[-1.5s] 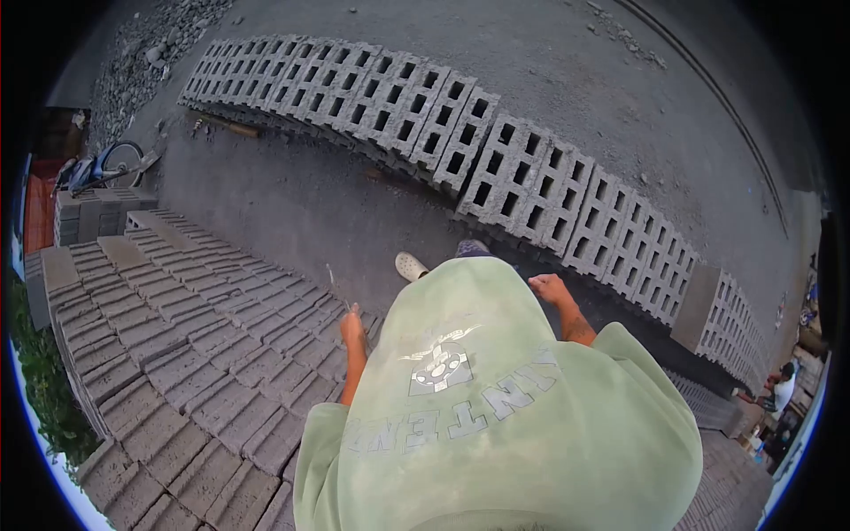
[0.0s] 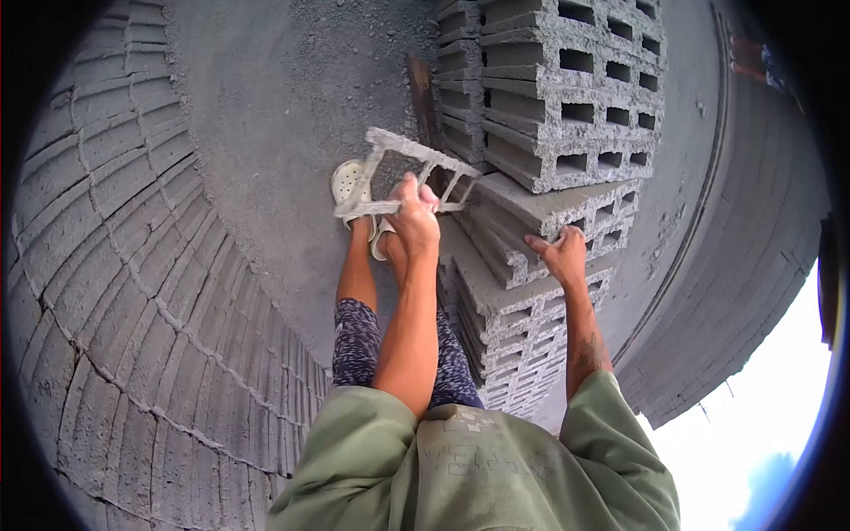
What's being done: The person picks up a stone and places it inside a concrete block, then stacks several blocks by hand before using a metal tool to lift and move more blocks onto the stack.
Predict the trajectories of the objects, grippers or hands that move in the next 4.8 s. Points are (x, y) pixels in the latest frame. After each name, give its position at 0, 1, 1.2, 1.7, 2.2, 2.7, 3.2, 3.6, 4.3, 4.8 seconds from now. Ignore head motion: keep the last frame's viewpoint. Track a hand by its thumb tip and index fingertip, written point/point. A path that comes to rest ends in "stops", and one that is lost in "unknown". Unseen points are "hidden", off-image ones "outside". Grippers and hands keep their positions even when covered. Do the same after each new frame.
ladder-shaped metal frame tool: (409, 177) (329, 221) (350, 187) (297, 166) (281, 159) (203, 97) (319, 35) (408, 33) (354, 5) outside
gray hollow concrete block: (591, 162) (591, 162) (594, 161) (580, 169) (575, 159) (565, 170) stops
left hand: (407, 178)/(423, 197) (311, 209)/(336, 224) (343, 184)/(362, 197) (293, 147)/(325, 170) (268, 148)/(293, 156) (170, 104)/(207, 111) (278, 27)/(309, 51) (404, 34)/(415, 48) (364, 6)/(381, 24) outside
right hand: (531, 242)/(557, 252) (545, 207)/(567, 205) (526, 174)/(558, 174) (551, 192)/(581, 208) (574, 149)/(592, 148) (532, 112)/(557, 120) (546, 129)/(568, 131) (562, 136)/(589, 150) (566, 125)/(591, 140) (530, 54)/(557, 67)

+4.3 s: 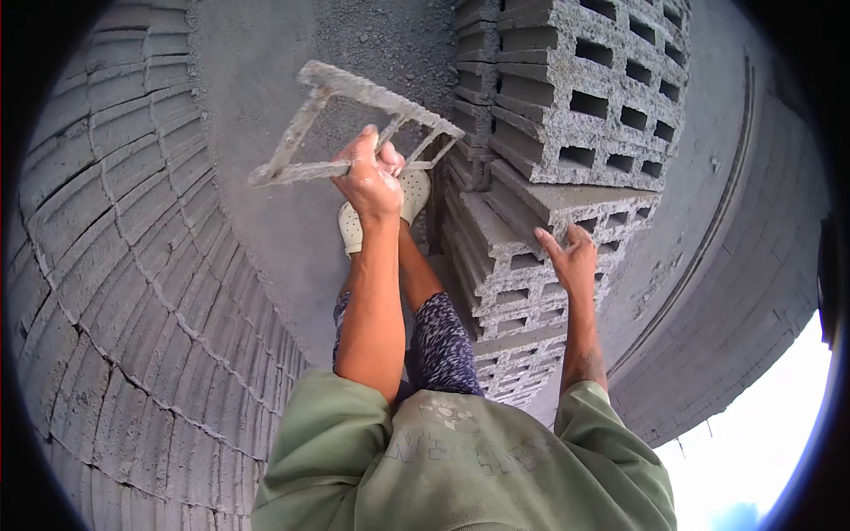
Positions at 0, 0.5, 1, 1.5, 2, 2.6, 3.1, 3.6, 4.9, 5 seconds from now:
ladder-shaped metal frame tool: (359, 130) (345, 128) (219, 49) (281, 72) (309, 1) (397, 34) outside outside hidden hidden
gray hollow concrete block: (595, 159) (605, 162) (596, 165) (588, 147) (569, 157) (569, 157) hidden hidden hidden hidden
gray hollow concrete block: (607, 112) (607, 112) (607, 112) (607, 112) (610, 114) (615, 105) (590, 88) (590, 88) hidden hidden
left hand: (367, 134)/(382, 154) (322, 123)/(347, 150) (222, 36)/(249, 60) (267, 66)/(290, 79) (293, 1)/(311, 21) (395, 35)/(408, 52) outside outside unknown
right hand: (545, 233)/(568, 245) (530, 154)/(555, 165) (554, 185)/(584, 204) (547, 156)/(574, 171) (556, 108)/(582, 124) (574, 116)/(606, 137) (541, 39)/(576, 59) (545, 40)/(574, 56) (580, 54)/(579, 59) (572, 52)/(578, 57)

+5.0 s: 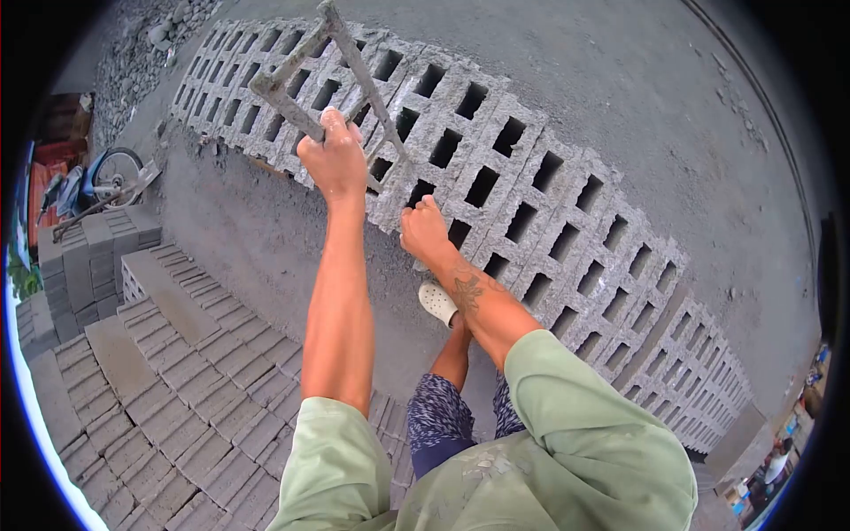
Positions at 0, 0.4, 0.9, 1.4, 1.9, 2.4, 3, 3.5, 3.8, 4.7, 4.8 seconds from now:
ladder-shaped metal frame tool: (332, 90) (353, 61) (402, 20) (300, 102) (335, 100) (261, 368) (297, 340) (270, 343) (261, 326) (249, 306) (238, 311)
gray hollow concrete block: hidden hidden hidden hidden hidden (428, 163) (409, 192) (387, 188) hidden hidden hidden
gray hollow concrete block: hidden hidden hidden hidden hidden (405, 141) (405, 141) (407, 139) (422, 140) hidden hidden
left hand: (323, 109)/(345, 130) (334, 63)/(359, 82) (390, 31)/(407, 55) (276, 119)/(297, 144) (333, 117)/(353, 140) (253, 376)/(270, 379) (292, 343)/(302, 344) (265, 349)/(276, 349) (258, 331)/(265, 333) (246, 313)/(255, 314) (235, 317)/(243, 318)
right hand: (406, 229)/(412, 222) (408, 223)/(413, 220) (407, 226)/(412, 225) (406, 226)/(412, 223) (409, 226)/(414, 222) (402, 232)/(415, 218) (395, 237)/(418, 214) (341, 230)/(364, 199) (357, 215)/(373, 196) (325, 199)/(341, 174) (324, 197)/(338, 175)

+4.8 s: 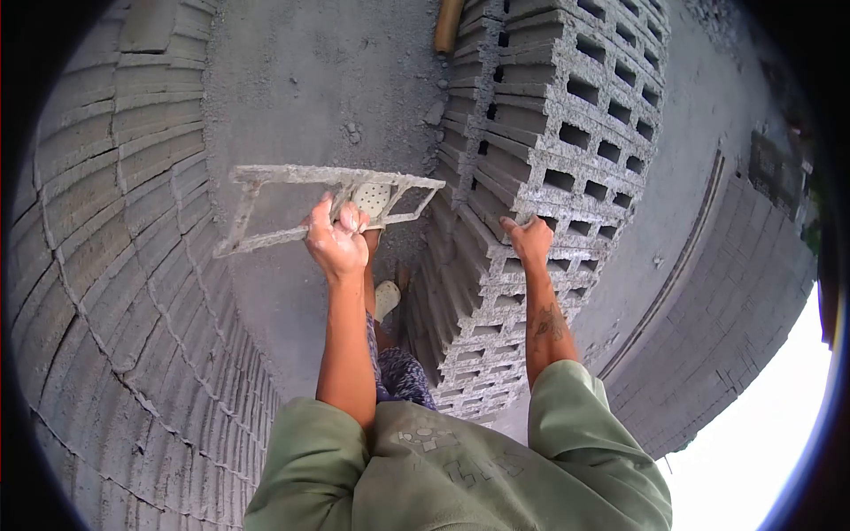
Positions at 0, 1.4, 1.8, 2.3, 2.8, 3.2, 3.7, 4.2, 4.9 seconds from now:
ladder-shaped metal frame tool: (332, 203) (323, 213) (296, 215) (341, 213) (341, 195) (332, 192) (481, 176) (738, 418) (746, 451)
gray hollow concrete block: (558, 223) (549, 221) (538, 222) (536, 223) (538, 222) (539, 222) (581, 232) hidden hidden
left hand: (313, 201)/(331, 226) (323, 208)/(360, 224) (284, 230)/(322, 239) (348, 205)/(370, 221) (365, 176)/(385, 190) (331, 183)/(350, 199) (486, 190)/(470, 222) (741, 430)/(718, 425) (741, 448)/(728, 434)
right hand: (504, 222)/(528, 232) (537, 233)/(550, 243) (532, 235)/(550, 246) (531, 235)/(541, 237) (531, 231)/(546, 243) (524, 227)/(544, 242) (521, 223)/(534, 229) (500, 352)/(519, 344) (367, 445)/(367, 442)

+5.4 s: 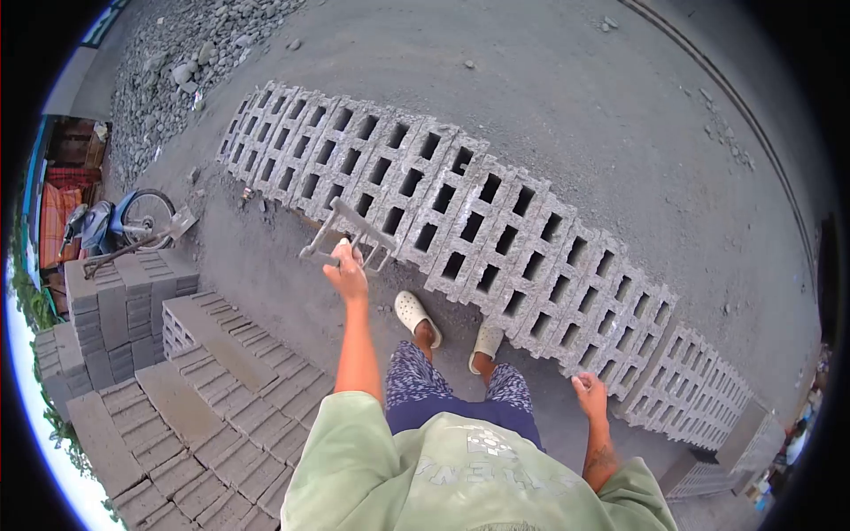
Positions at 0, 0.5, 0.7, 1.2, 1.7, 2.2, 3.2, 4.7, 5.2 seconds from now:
ladder-shaped metal frame tool: (349, 236) (275, 313) (281, 311) (304, 289) (300, 261) (307, 263) (243, 325) (250, 284) (249, 274)
gray hollow concrete block: hidden (357, 184) (360, 187) (339, 207) (343, 211) (347, 209) hidden hidden hidden
left hand: (342, 243)/(354, 253) (265, 323)/(276, 319) (273, 318)/(284, 316) (301, 294)/(309, 294) (300, 271)/(307, 272) (308, 270)/(315, 270) (239, 329)/(247, 327) (247, 289)/(253, 287) (248, 280)/(253, 277)
right hand: (574, 377)/(579, 374) (341, 242)/(356, 223) (354, 240)/(365, 225) (344, 238)/(355, 223) (348, 237)/(357, 222) (350, 237)/(361, 222) (317, 224)/(328, 208) (300, 220)/(312, 200) (293, 205)/(303, 190)

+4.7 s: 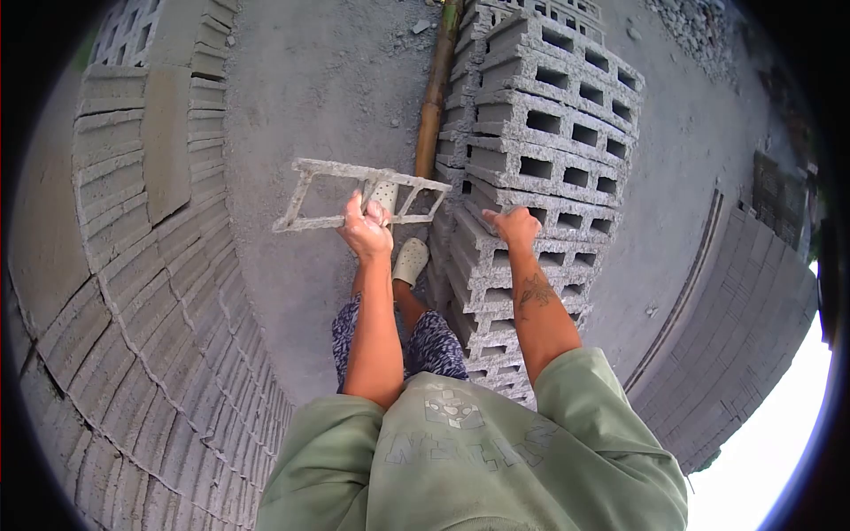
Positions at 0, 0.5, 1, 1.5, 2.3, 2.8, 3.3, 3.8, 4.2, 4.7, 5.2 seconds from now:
ladder-shaped metal frame tool: (365, 196) (370, 165) (422, 166) (327, 175) (399, 97) (321, 89) (275, 66) (326, 58) (363, 6) outside outside
gray hollow concrete block: hidden hidden hidden (565, 84) (565, 84) (565, 84) (565, 84) (565, 84) (573, 81) (565, 73) (551, 45)
left hand: (350, 193)/(363, 210) (358, 167)/(371, 180) (409, 170)/(419, 187) (310, 168)/(329, 186) (393, 97)/(393, 109) (305, 82)/(319, 99) (270, 63)/(290, 70) (314, 52)/(329, 68) (349, 1)/(363, 14) outside outside
right hand: (485, 212)/(513, 219) (520, 229)/(542, 241) (516, 229)/(540, 241) (517, 183)/(541, 182) (509, 172)/(534, 188) (513, 111)/(536, 115) (514, 122)/(538, 138) (524, 111)/(543, 121) (512, 63)/(538, 76) (546, 76)/(570, 91) (544, 35)/(562, 48)

